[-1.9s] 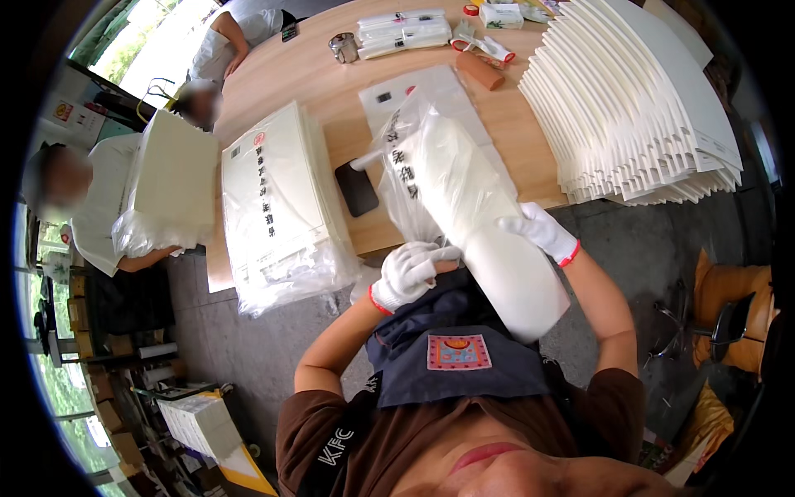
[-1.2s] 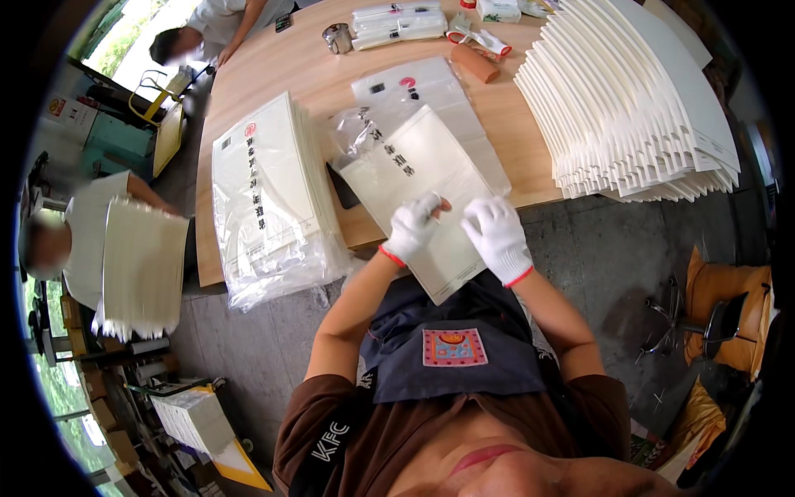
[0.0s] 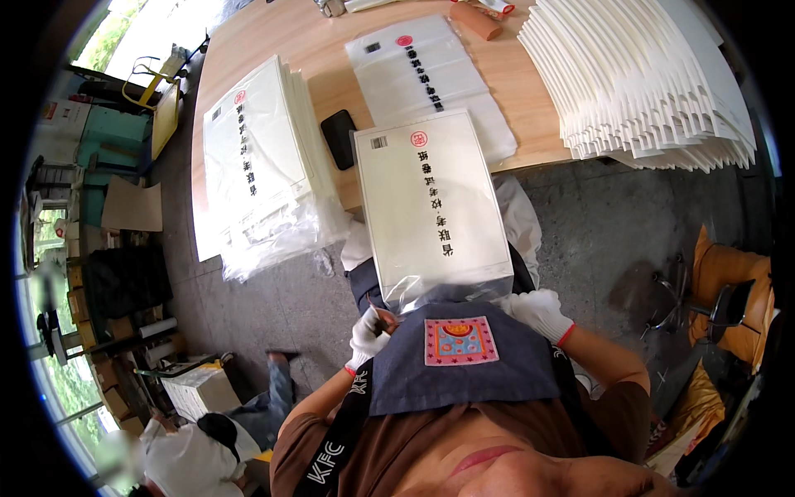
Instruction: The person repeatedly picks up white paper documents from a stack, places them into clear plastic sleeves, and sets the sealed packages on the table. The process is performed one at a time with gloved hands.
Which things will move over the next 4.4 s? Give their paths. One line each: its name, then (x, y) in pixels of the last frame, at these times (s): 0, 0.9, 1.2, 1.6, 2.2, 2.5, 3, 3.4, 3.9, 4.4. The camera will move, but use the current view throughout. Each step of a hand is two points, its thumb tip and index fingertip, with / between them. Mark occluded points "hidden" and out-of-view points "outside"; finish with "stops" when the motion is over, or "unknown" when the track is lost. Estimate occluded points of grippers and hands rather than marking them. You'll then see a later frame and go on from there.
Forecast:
white paper bundle: (432, 203) (317, 148) (245, 151) (252, 145) stops
clear printed plastic sleeve: (432, 209) (320, 160) (247, 163) (254, 156) stops
white paper bundle: (706, 60) (706, 60) (706, 60) (706, 60) (706, 60) (706, 60) (706, 60) (719, 59) (699, 107) (600, 112)
clear printed plastic sleeve: (426, 84) (426, 84) (426, 84) (426, 84) (436, 87) (429, 109) (453, 100) (475, 106) stops
left hand: (394, 323)/(389, 322) (293, 262)/(277, 226) (232, 234)/(218, 218) (288, 186)/(270, 158) (430, 133)/(437, 131) (396, 69)/(397, 61) (427, 104)/(422, 78) (531, 67)/(535, 41) (610, 37)/(613, 50) (541, 224)/(549, 151)
right hand: (508, 303)/(519, 306) (416, 190)/(416, 188) (304, 168)/(329, 166) (379, 260)/(388, 253) (450, 135)/(453, 149) (459, 151)/(465, 156) (440, 155)/(434, 136) (705, 103)/(712, 98) (701, 188)/(718, 135) (549, 174)/(558, 148)

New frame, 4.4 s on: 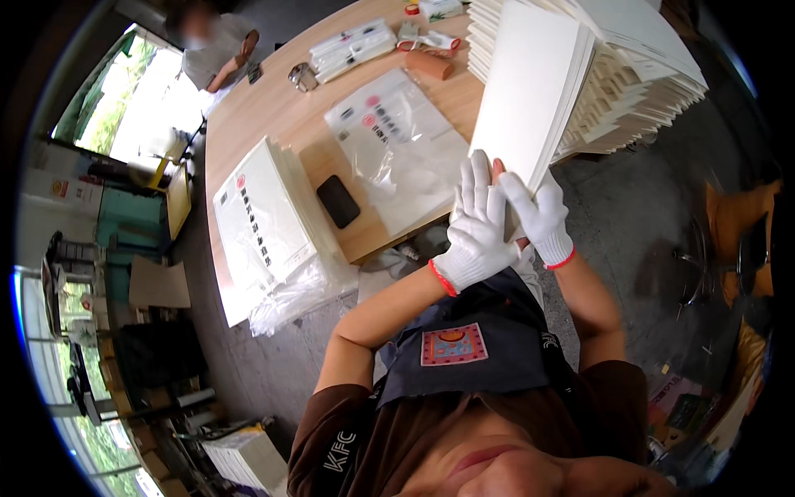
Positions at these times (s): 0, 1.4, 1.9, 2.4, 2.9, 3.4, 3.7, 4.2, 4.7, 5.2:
white paper bundle: (528, 114) (439, 209) (433, 189) (419, 222) (419, 191) (403, 188) (251, 200) (257, 215) stops
clear printed plastic sleeve: (395, 149) (382, 153) (400, 175) (410, 204) (421, 202) (405, 200) (255, 212) (260, 224) stops
clear printed plastic sleeve: (397, 154) (397, 154) (397, 154) (397, 154) (397, 154) (397, 154) (397, 154) (397, 154) (407, 132) (420, 132)
left hand: (516, 233)/(497, 165) (417, 268)/(424, 253) (459, 220)/(469, 198) (397, 293)/(392, 295) (405, 316)/(402, 313) (375, 257)/(377, 249) (234, 315)/(237, 311) (266, 324)/(267, 314) (438, 191)/(430, 188) (390, 146)/(394, 151)
right hand: (501, 186)/(508, 160) (461, 199)/(457, 207) (423, 228)/(421, 197) (485, 247)/(499, 245) (515, 292)/(524, 295) (461, 250)/(452, 249) (334, 235)/(349, 245) (345, 285)/(342, 279) (454, 264)/(449, 264) (418, 166)/(417, 174)

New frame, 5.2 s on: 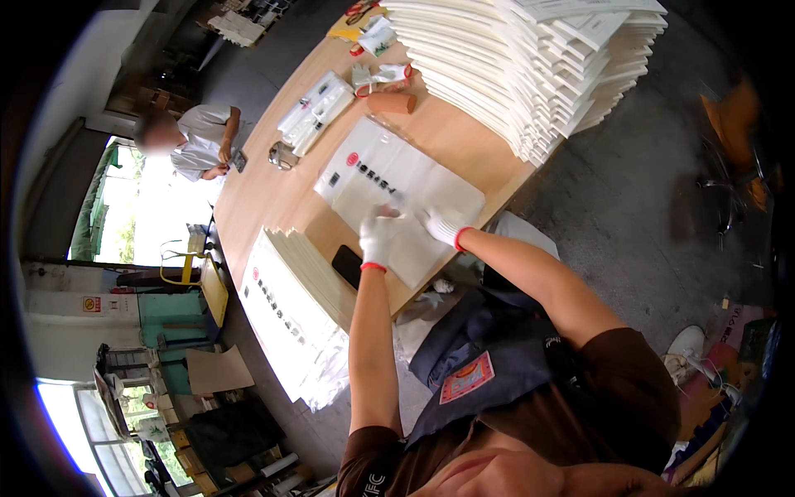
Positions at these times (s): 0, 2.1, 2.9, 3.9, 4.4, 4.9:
white paper bundle: (578, 7) (488, 140) (459, 256) (441, 279) (415, 272) (405, 241)
clear printed plastic sleeve: (395, 199) (385, 232) (414, 246) (434, 279) (415, 281) (408, 253)
left hand: (383, 205)/(389, 208) (526, 270)/(477, 215) (471, 325)/(481, 315) (444, 360)/(436, 367) (416, 339)/(409, 351) (454, 349)/(445, 339)
right hand: (418, 213)/(422, 219) (488, 236)/(493, 193) (482, 244)/(472, 248) (534, 311)/(549, 305) (513, 272)/(511, 266) (451, 250)/(450, 250)

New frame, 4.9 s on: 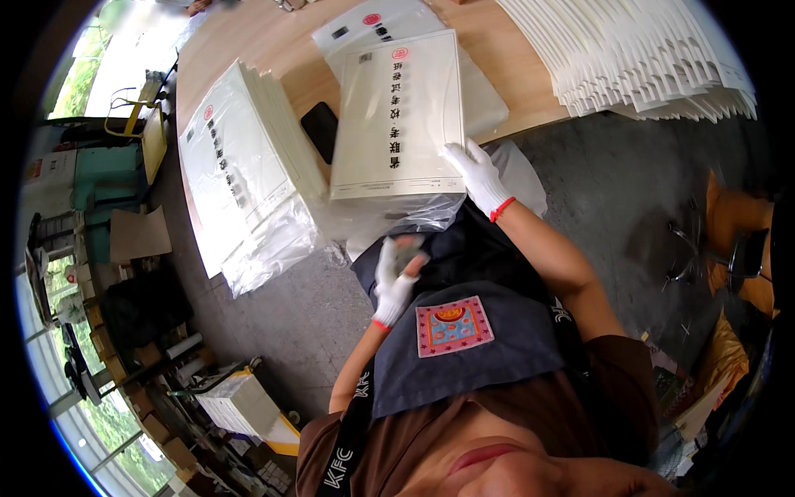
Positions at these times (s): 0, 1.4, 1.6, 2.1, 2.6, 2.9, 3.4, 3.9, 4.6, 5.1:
white paper bundle: (400, 118) (385, 125) (231, 144) (224, 163) stops
clear printed plastic sleeve: (400, 132) (389, 139) (239, 157) (227, 173) stops
white paper bundle: (708, 35) (708, 35) (708, 35) (708, 35) (708, 35) (708, 35) (708, 35) (708, 35) (660, 38) (572, 47)
clear printed plastic sleeve: (404, 35) (404, 35) (404, 35) (404, 35) (406, 64) (408, 68) (412, 73) (404, 76) stops
left hand: (417, 259)/(407, 244) (359, 211)/(355, 219) (217, 269)/(226, 265) (322, 254)/(324, 249) (438, 120)/(435, 118) (409, 90)/(411, 95) (416, 64)/(422, 54) (379, 71)/(360, 32) (590, 3)/(586, 5) (549, 195)/(516, 106)
right hand: (450, 147)/(444, 148) (456, 178)/(444, 171) (331, 161)/(330, 166) (384, 251)/(395, 233) (451, 201)/(456, 205) (430, 98)/(434, 107) (417, 95)/(415, 94) (559, 117)/(558, 94) (719, 127)/(734, 87) (544, 142)/(567, 95)

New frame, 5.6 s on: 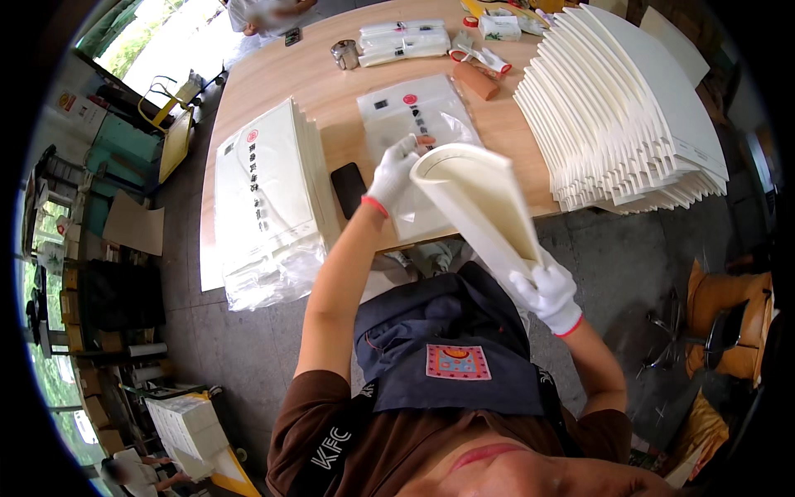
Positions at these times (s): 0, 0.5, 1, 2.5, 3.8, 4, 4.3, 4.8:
white paper bundle: (484, 217) (477, 216) (458, 228) (473, 210) (447, 251) (449, 252) (438, 243) (432, 191)
clear printed plastic sleeve: (422, 155) (399, 160) (371, 158) (455, 161) (447, 249) (448, 258) (439, 251) (428, 208)
left hand: (421, 157)/(430, 143) (450, 170)/(468, 160) (399, 193)/(412, 171) (456, 239)/(474, 229) (396, 306)/(386, 309) (394, 325)/(382, 329) (395, 324)/(385, 328) (346, 306)/(343, 307)
right hand: (521, 274)/(522, 264) (504, 260)/(513, 250) (498, 265)/(507, 257) (488, 216)/(478, 208) (513, 329)/(523, 334) (506, 349)/(526, 351) (515, 285)/(515, 297) (480, 218)/(477, 210)

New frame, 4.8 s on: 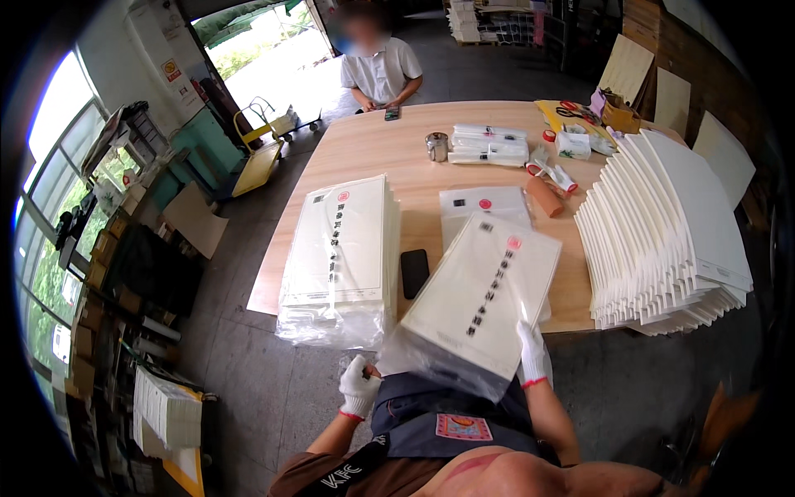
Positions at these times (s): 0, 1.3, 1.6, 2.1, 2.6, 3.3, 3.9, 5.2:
white paper bundle: (484, 292) (486, 290) (347, 234) (339, 240) stops
clear printed plastic sleeve: (477, 306) (484, 304) (347, 248) (339, 250) stops
white paper bundle: (704, 209) (704, 209) (704, 209) (704, 209) (704, 209) (704, 209) (704, 209) (612, 295)
clear printed plastic sleeve: (484, 211) (484, 211) (484, 211) (484, 211) (513, 256) (514, 264) (545, 278) (506, 277)
left hand: (380, 371)/(378, 371) (447, 329)/(442, 328) (280, 299)/(286, 306) (360, 348)/(364, 346) (501, 302)/(497, 300) (478, 231)/(482, 226) (497, 259)/(500, 233) (540, 380)/(567, 328)
right hand: (521, 324)/(519, 316) (511, 352)/(504, 344) (411, 281)/(411, 289) (405, 361)/(421, 346) (482, 365)/(487, 369) (517, 320)/(514, 327) (543, 324)/(541, 307) (578, 336)/(579, 328)

